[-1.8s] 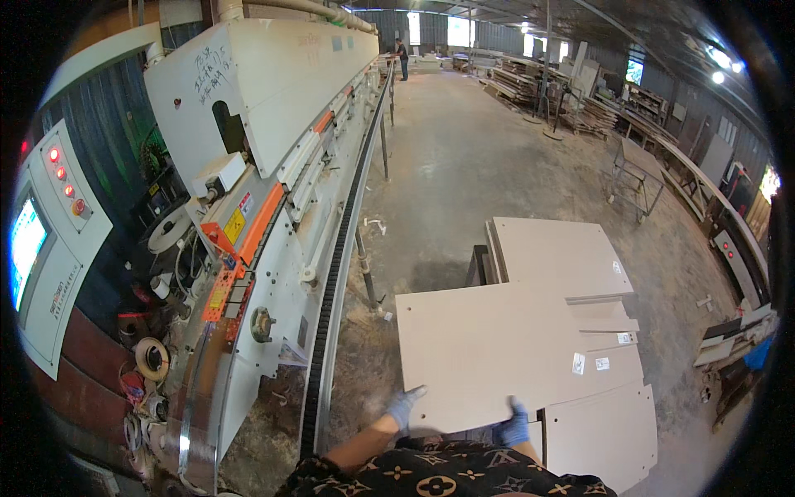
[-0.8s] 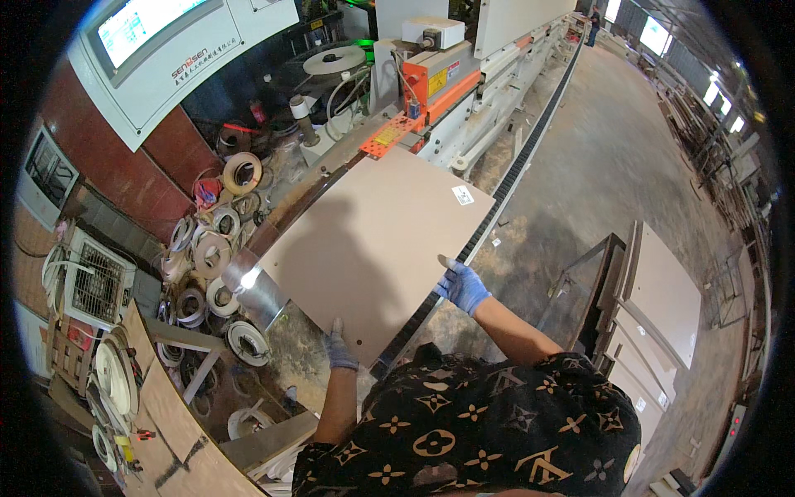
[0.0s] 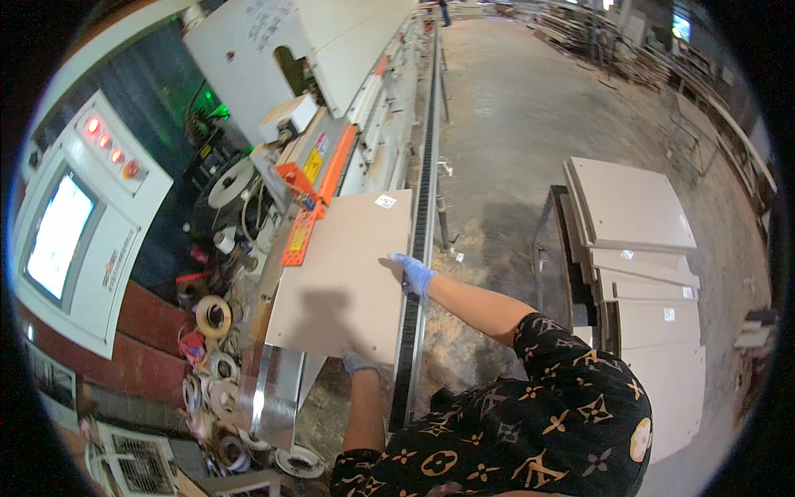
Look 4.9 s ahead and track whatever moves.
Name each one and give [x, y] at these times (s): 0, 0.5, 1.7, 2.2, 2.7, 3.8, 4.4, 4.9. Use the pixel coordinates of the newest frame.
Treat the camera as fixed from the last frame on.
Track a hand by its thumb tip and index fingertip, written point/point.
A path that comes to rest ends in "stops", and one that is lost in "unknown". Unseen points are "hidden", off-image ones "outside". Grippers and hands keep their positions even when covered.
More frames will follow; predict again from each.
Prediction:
beige wooden panel: [345, 273] [408, 66] stops
beige wooden panel: [631, 205] [631, 205] [631, 209] [586, 286] [481, 297] [312, 322] [337, 275] [385, 114]
left hand: [342, 338]/[354, 330] [346, 312]/[349, 308] [428, 336]/[425, 334] [516, 323]/[514, 319] [393, 368]/[391, 362] [320, 405]/[333, 395] [330, 337]/[341, 330] [347, 336]/[348, 332]
right hand: [388, 254]/[379, 261] [557, 259]/[549, 265] [604, 261]/[605, 267] [591, 341]/[576, 335] [544, 332]/[531, 324] [376, 305]/[370, 307] [382, 260]/[373, 265] [580, 245]/[579, 251]

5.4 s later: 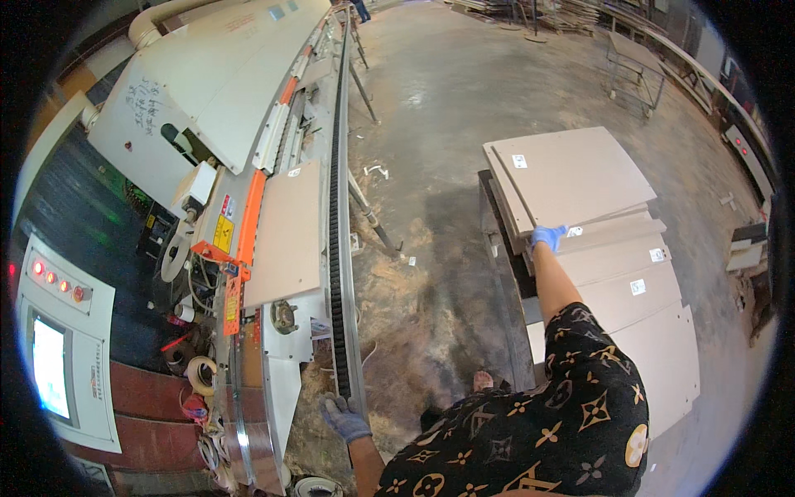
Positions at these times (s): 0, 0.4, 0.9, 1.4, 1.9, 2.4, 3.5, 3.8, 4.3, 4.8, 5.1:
beige wooden panel: [574, 176] [568, 188] [506, 303] [347, 373] [283, 395] [277, 382] [304, 102] stops
beige wooden panel: hidden hidden [562, 179] [562, 179] [562, 179] [562, 179] [562, 179] [568, 186] [502, 295] [351, 379] [270, 423]
left hand: [325, 402]/[322, 397] [368, 376]/[366, 366] [436, 345]/[439, 339] [333, 449]/[334, 440] [310, 455]/[311, 445] [294, 441]/[303, 427] [307, 399]/[307, 397] [317, 399]/[313, 397] [453, 334]/[452, 329] [340, 414]/[341, 404] [328, 460]/[328, 458]
right hand: [539, 231]/[564, 229] [546, 251]/[548, 257] [556, 335]/[543, 331] [418, 373]/[413, 369] [324, 363]/[325, 361] [311, 349]/[313, 347] [509, 243]/[517, 243] [526, 238]/[522, 242] [484, 369]/[477, 367] [460, 372]/[455, 360] [372, 379]/[368, 373]

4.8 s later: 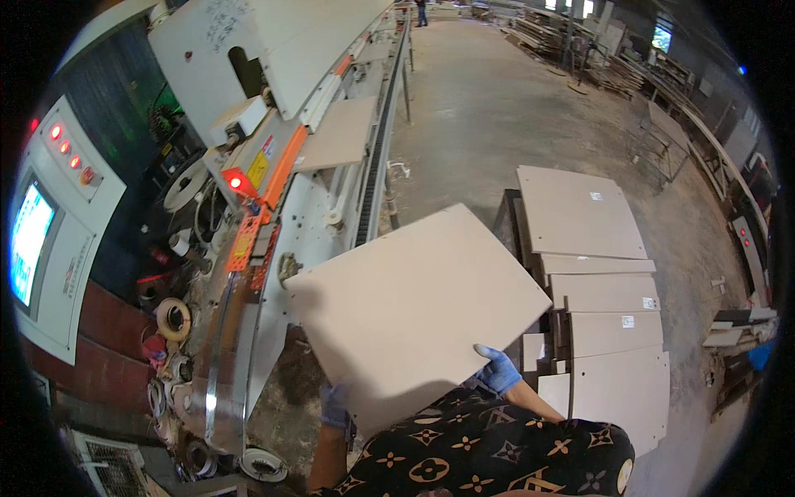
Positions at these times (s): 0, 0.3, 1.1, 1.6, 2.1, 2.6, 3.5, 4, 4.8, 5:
beige wooden panel: [416, 313] [314, 349] [257, 354] [303, 300] [304, 124] stops
beige wooden panel: [580, 214] [580, 214] [580, 214] [580, 214] [580, 214] [578, 212] [504, 282] [323, 341] [250, 329] [251, 318]
left hand: [343, 376]/[344, 367] [307, 430]/[305, 429] [285, 406]/[292, 397] [285, 366]/[294, 357] [284, 334]/[287, 333] [304, 371]/[299, 368] [442, 330]/[443, 322] [313, 431]/[309, 423] [286, 407]/[293, 397] [282, 403]/[291, 392]
right hand: [479, 347]/[471, 339] [394, 340]/[386, 337] [340, 324]/[335, 322] [332, 279]/[332, 282] [493, 255]/[486, 260] [539, 246]/[530, 245] [553, 314]/[538, 308] [409, 318]/[402, 315] [338, 302]/[333, 298] [338, 295]/[332, 295]

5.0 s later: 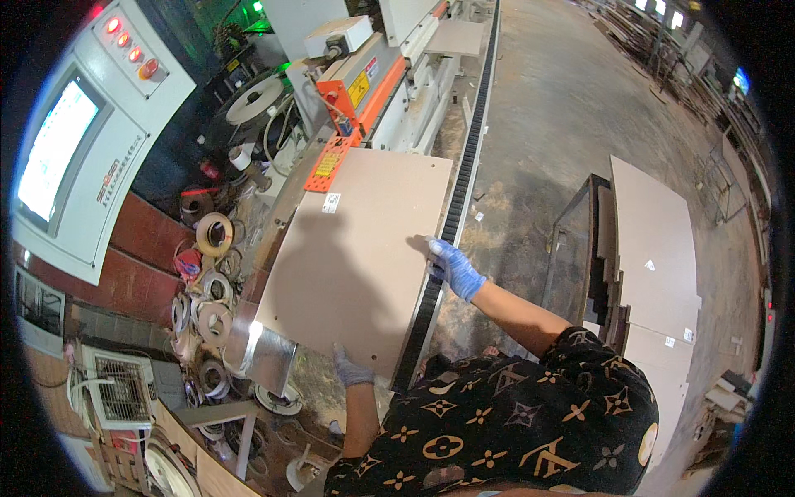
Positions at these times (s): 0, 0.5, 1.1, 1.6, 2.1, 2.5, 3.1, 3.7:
beige wooden panel: [354, 255] [431, 217] [596, 179] stops
beige wooden panel: [644, 417] [644, 417] [644, 417] [644, 417] [644, 417] [643, 420] [608, 453] [515, 328]
narrow beige wooden strip: [654, 326] [654, 326] [654, 326] [664, 304] [666, 296] stops
left hand: [334, 341]/[345, 330] [341, 285]/[352, 279] [402, 266]/[386, 260] [461, 270]/[452, 258] [524, 315]/[524, 300] [544, 350]/[546, 338] [574, 434]/[569, 428] [438, 369]/[442, 353]
right hand: [430, 241]/[419, 239] [444, 211]/[433, 213] [621, 321]/[611, 321] [633, 286]/[626, 288] [573, 457]/[588, 473] [576, 472]/[579, 477] outside/[559, 495] [560, 387]/[560, 376]

